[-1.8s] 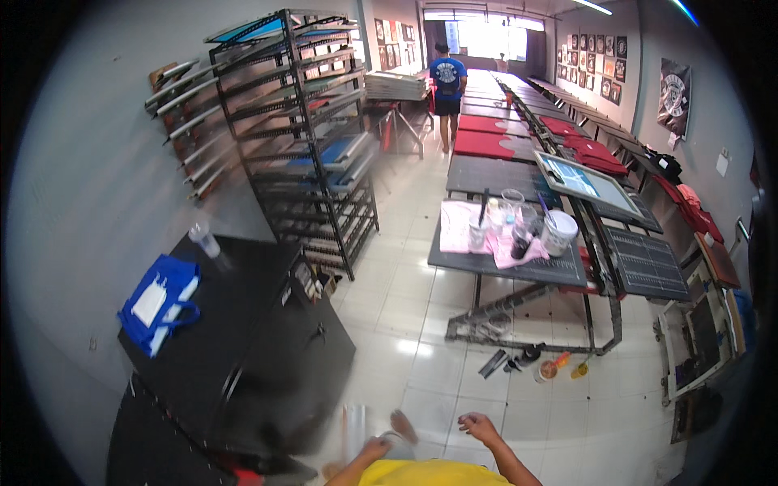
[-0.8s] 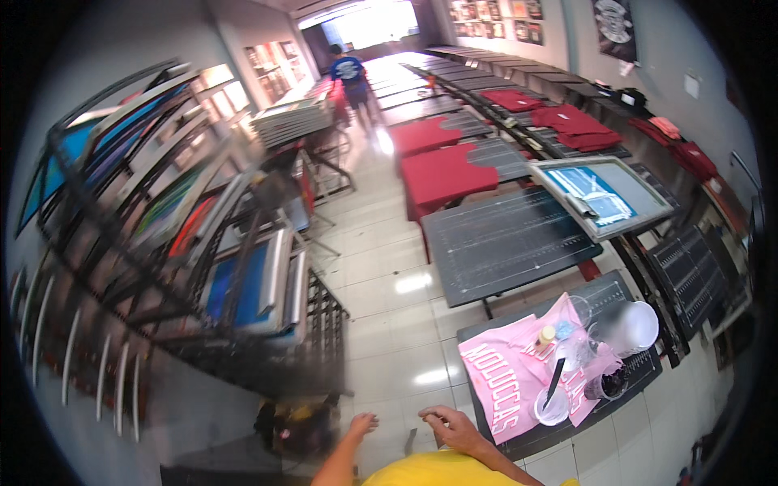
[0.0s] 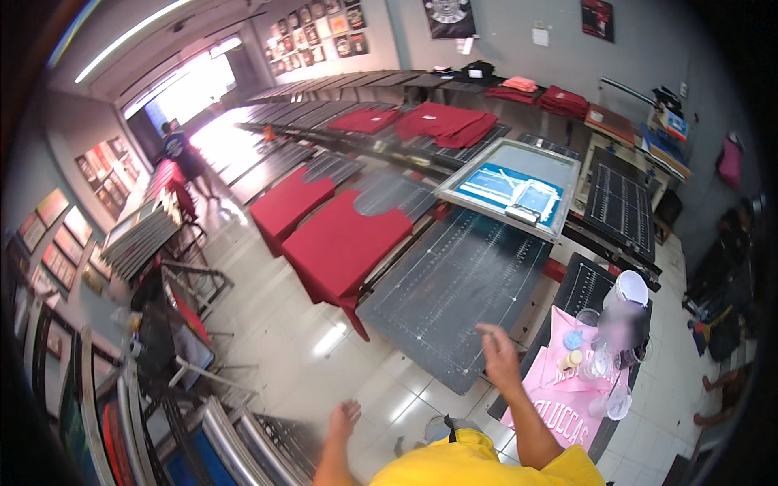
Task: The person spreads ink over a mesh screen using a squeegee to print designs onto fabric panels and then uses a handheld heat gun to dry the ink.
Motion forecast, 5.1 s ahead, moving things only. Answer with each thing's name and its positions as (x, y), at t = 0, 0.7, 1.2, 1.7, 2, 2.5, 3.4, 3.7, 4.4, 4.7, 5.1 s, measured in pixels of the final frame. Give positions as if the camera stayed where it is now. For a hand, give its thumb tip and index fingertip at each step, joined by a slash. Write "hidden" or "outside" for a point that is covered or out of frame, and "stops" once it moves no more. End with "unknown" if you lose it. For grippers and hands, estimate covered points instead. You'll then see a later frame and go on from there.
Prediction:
aluminium screen printing frame with blue mesh: (513, 183) (518, 190) (522, 192) (480, 184) (411, 201) (368, 230) (374, 232) (378, 234) (374, 234) (374, 233) (367, 231)
metal-handled squeegee: (524, 214) (524, 214) (524, 214) (524, 214) (524, 214) (524, 214) (524, 214) (524, 214) (524, 214) (524, 214) (343, 301)
left hand: (341, 402)/(351, 399) (416, 205)/(420, 214) (443, 198)/(448, 206) (393, 203)/(398, 210) (323, 226)/(329, 228) (289, 247)/(293, 250) (289, 251)/(292, 254) (291, 255)/(293, 258) (292, 247)/(292, 255) (291, 245)/(292, 251) (293, 280)/(296, 291)
right hand: (486, 337)/(479, 328) (570, 240)/(573, 254) (581, 241)/(582, 254) (553, 273)/(545, 282) (464, 311)/(455, 321) (391, 320)/(381, 330) (391, 313)/(388, 321) (388, 312)/(385, 320) (385, 304)/(384, 310) (384, 302)/(388, 306) (324, 306)/(330, 289)

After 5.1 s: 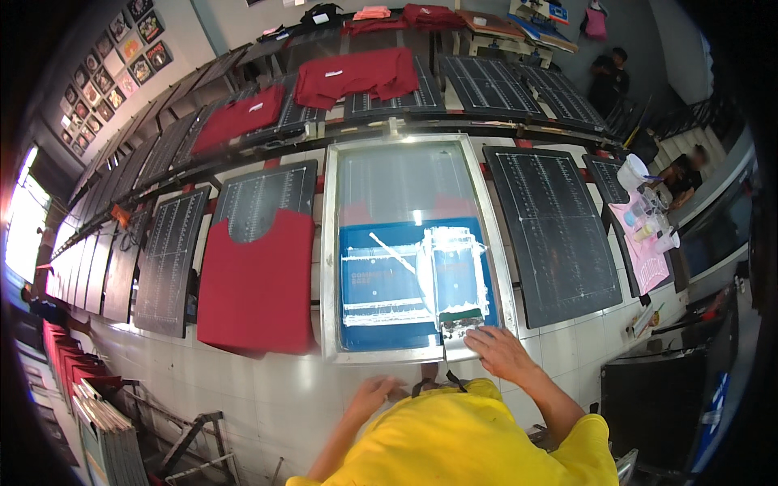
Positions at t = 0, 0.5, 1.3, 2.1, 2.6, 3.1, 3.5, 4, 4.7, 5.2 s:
metal-handled squeegee: (463, 338) (480, 288) (495, 282) (459, 239) (459, 281) (465, 336) (465, 336) (465, 336) (463, 332) (461, 323)
left hand: (393, 378)/(403, 383) (425, 357)/(441, 368) (430, 358)/(447, 368) (437, 359)/(443, 374) (436, 362)/(438, 380) (437, 366)/(441, 377) (339, 337)/(335, 328) (315, 340)/(316, 336) (429, 350)/(438, 335) (447, 343)/(454, 324)
right hand: (481, 361)/(470, 340) (487, 302)/(497, 295) (500, 287)/(507, 285) (476, 247)/(471, 235) (475, 290)/(469, 277) (470, 365)/(473, 335) (513, 308)/(516, 298) (513, 305)/(512, 299) (489, 350)/(477, 331) (481, 327)/(473, 319)

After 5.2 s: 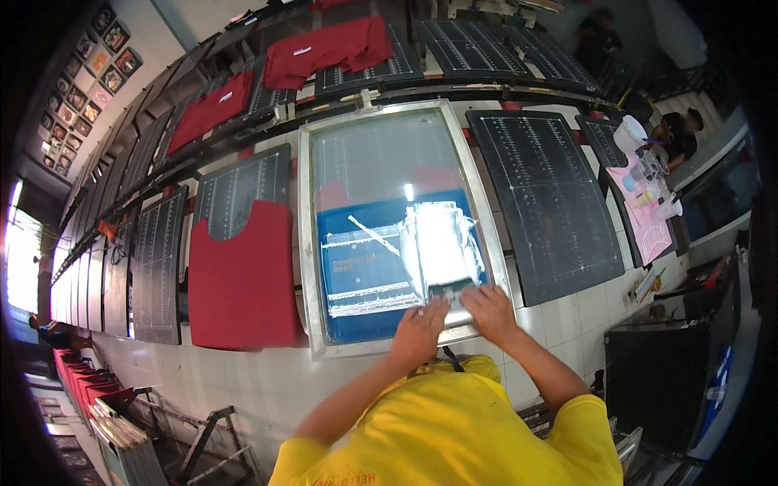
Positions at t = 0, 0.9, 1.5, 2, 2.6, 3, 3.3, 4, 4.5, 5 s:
aluminium screen printing frame with blue mesh: (395, 221) (395, 221) (395, 221) (395, 221) (394, 218) (391, 217) (330, 231) (249, 250) (248, 246) (236, 250)
metal-handled squeegee: (453, 304) (447, 257) (460, 310) (462, 321) stops
left hand: (440, 327)/(445, 306) (434, 270)/(436, 254) (442, 333)/(453, 312) (410, 324)/(405, 303) (311, 307)/(313, 304) (305, 308)/(306, 304) (253, 323)/(257, 319) (196, 317)/(201, 316) (196, 314)/(199, 312) (182, 315)/(185, 314)
right hand: (475, 308)/(465, 300) (465, 260)/(460, 255) (478, 319)/(472, 303) (499, 299)/(506, 280) (511, 268)/(508, 266) (512, 272)/(510, 282) (466, 290)/(466, 301) (343, 296)/(347, 305) (339, 295)/(343, 301) (316, 304)/(328, 289)

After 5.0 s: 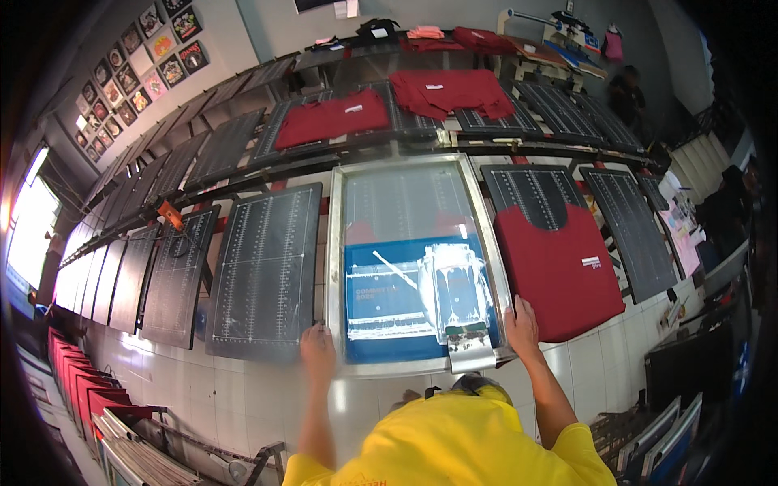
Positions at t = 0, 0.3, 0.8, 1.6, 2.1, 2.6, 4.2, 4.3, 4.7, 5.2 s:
aluminium screen printing frame with blue mesh: (413, 259) (413, 260) (413, 260) (413, 260) (413, 260) (413, 260) (412, 261) (412, 261) (398, 260) (294, 257)
metal-handled squeegee: (469, 347) (471, 344) (458, 275) (461, 318) (455, 290) (463, 338) (322, 346) stops
left hand: (322, 329)/(321, 328) (420, 384)/(425, 390) (434, 371)/(445, 383) (441, 371)/(442, 365) (441, 301)/(447, 287) (448, 356)/(457, 337) (328, 334)/(324, 332) (327, 333)/(324, 332) (311, 335)/(308, 331) (222, 323)/(223, 322)
right hand: (508, 310)/(515, 297) (489, 366)/(477, 343) (473, 286)/(468, 270) (482, 323)/(473, 314) (473, 291)/(466, 286) (481, 341)/(475, 334) (514, 310)/(510, 314) (514, 309)/(510, 315) (511, 315)/(507, 322) (395, 311)/(394, 319)

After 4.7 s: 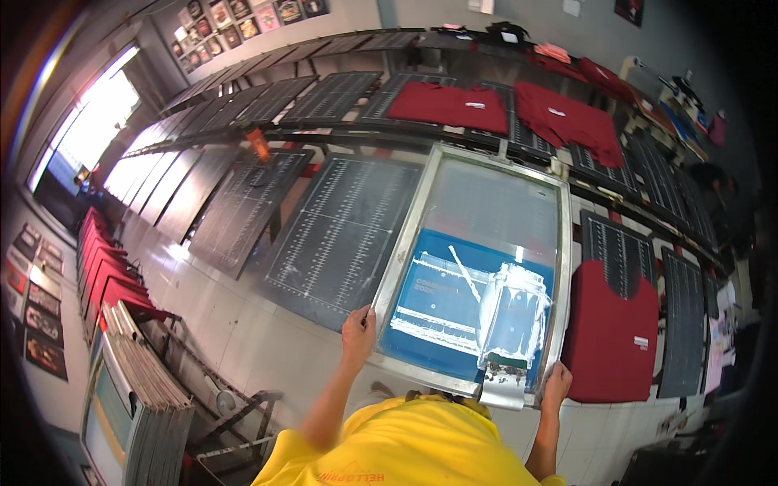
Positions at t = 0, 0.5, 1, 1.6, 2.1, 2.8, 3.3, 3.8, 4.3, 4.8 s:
aluminium screen printing frame with blue mesh: (479, 270) (377, 229) (364, 219) (357, 217) stops
orange corded heat gun: (258, 143) (258, 143) (258, 143) (258, 143) (255, 141) (232, 131) (232, 254) outside (549, 363) (570, 326)
left hand: (369, 311)/(367, 306) (280, 266)/(280, 265) (273, 251)/(272, 248) (254, 212)/(253, 211) (256, 174)/(251, 168) (204, 173)/(208, 172) (116, 212)/(119, 213) (105, 226)/(109, 226) (113, 249)/(119, 247) (144, 317)/(148, 312)
right hand: (557, 363)/(549, 368) (459, 318)/(453, 325) (430, 308)/(430, 311) (359, 240)/(363, 226) (265, 173)/(271, 158) (219, 160)/(236, 138) (208, 285)/(219, 273) outside/(456, 461) (546, 377)/(540, 373) (559, 344)/(553, 342)

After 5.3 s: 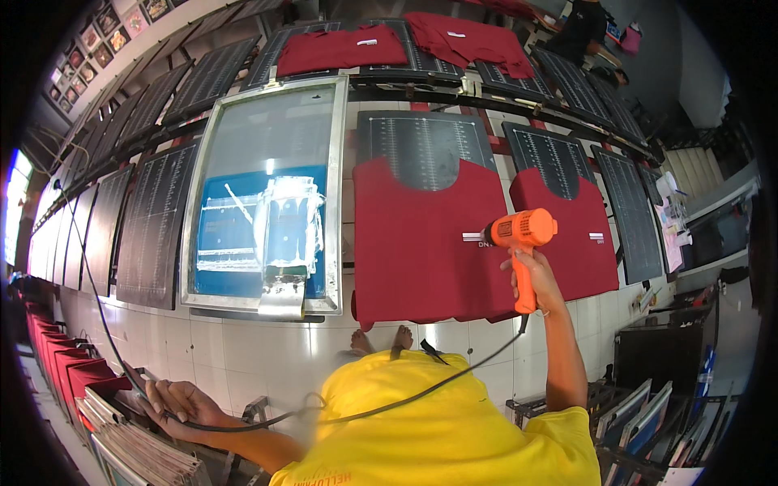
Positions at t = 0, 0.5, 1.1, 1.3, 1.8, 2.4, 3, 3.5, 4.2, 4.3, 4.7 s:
orange corded heat gun: (521, 232) (498, 229) (522, 229) (528, 234) (524, 233) (512, 239) (599, 255) (638, 246) (644, 242) (641, 244) (641, 235)
left hand: (139, 398)/(157, 407) (158, 367)/(163, 356) (184, 337)/(204, 327) (186, 330)/(206, 322) (189, 320)/(210, 289) (179, 322)/(200, 298) (175, 340)/(201, 366) (202, 408)/(240, 418) (231, 374)/(260, 396) (234, 371)/(263, 393) (239, 362)/(266, 384)
right hand: (517, 253)/(509, 251) (501, 248)/(494, 249) (517, 248)/(511, 250) (522, 255)/(516, 254) (518, 252)/(512, 254) (513, 255)/(506, 257) (591, 265)/(579, 265) (627, 253)/(618, 253) (632, 247)/(623, 249) (632, 250)/(622, 252) (627, 244)/(618, 245)

